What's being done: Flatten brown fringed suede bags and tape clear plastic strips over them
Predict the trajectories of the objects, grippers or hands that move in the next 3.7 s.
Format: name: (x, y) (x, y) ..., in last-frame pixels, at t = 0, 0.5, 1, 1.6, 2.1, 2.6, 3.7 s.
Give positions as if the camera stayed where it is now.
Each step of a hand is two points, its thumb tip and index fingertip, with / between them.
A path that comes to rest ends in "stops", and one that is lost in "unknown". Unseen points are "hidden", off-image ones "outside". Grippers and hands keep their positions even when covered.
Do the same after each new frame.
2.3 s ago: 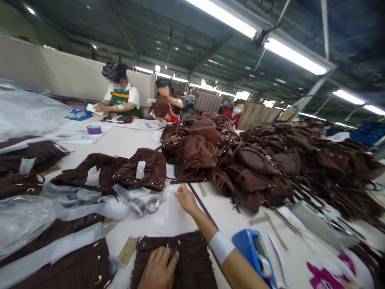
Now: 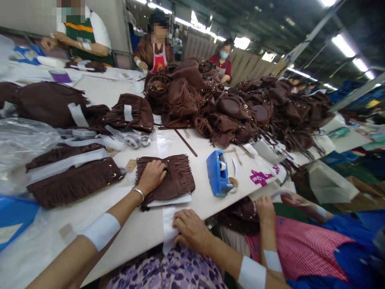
long translucent plastic strip: (170, 223) (168, 228) (169, 222) (160, 205) (167, 200) (164, 207) (170, 186)
left hand: (165, 173)/(165, 171) (165, 174)/(164, 171) (164, 173)/(169, 166) (163, 172)/(169, 166) (164, 171)/(170, 166) (164, 172)/(169, 164) (163, 169)/(163, 162)
right hand: (172, 247)/(173, 233) (175, 231)/(176, 234) (171, 240)/(171, 238) (168, 194)/(167, 195) (175, 174)/(171, 173) (169, 203)/(170, 204) (174, 180)/(173, 176)

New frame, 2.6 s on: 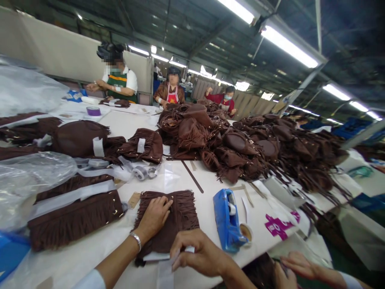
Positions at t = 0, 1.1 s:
long translucent plastic strip: (165, 271) (173, 231)
right hand: (171, 266)/(172, 265) (178, 223)/(178, 218)

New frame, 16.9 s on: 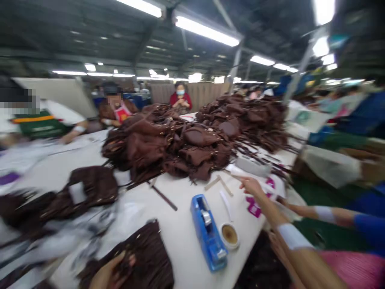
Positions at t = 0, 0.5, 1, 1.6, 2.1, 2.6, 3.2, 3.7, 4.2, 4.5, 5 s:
brown fringed suede bag: (134, 261) outside outside outside outside outside outside outside outside (119, 284) (119, 280)
small translucent plastic sheet: hidden hidden (219, 205) (226, 229) (149, 265) (142, 263) (135, 269) (135, 271) (133, 271) (133, 269) (135, 264)
left hand: (120, 250)/(121, 251) (120, 260)/(121, 258) unknown
right hand: (237, 176)/(236, 178) (121, 286)/(121, 252) unknown

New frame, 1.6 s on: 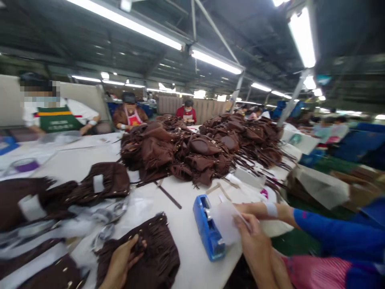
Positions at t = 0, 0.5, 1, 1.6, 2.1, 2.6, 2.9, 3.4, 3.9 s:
brown fringed suede bag: (141, 257) (135, 261) (134, 264) (134, 262) (137, 263) (137, 259) (137, 255) stops
small translucent plastic sheet: (226, 222) (158, 249) (150, 248) (144, 253) (144, 255) (142, 254) (142, 252) (143, 249) (137, 249)
left hand: (140, 236)/(141, 237) (134, 233)/(138, 235) (134, 233)/(137, 237) (134, 230)/(136, 234) (130, 231)/(132, 235) (129, 234)/(133, 238) (126, 233)/(128, 238) (129, 229)/(130, 235) (132, 228)/(132, 237)
right hand: (232, 217)/(233, 217) (156, 242)/(156, 236) (149, 239)/(151, 237) (145, 240)/(144, 239) (140, 235)/(140, 240) (140, 236)/(143, 236) (143, 227)/(144, 233) (143, 225)/(144, 230) (138, 232)/(137, 235)

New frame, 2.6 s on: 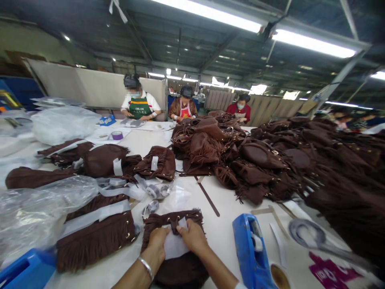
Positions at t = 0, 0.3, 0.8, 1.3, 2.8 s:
small translucent plastic sheet: (176, 242) (176, 240) (177, 237) (173, 234) (172, 237)
right hand: (180, 227)/(182, 228) (184, 221)/(183, 226) (183, 218)/(184, 223) (179, 223)/(178, 226) (182, 224)/(178, 224)

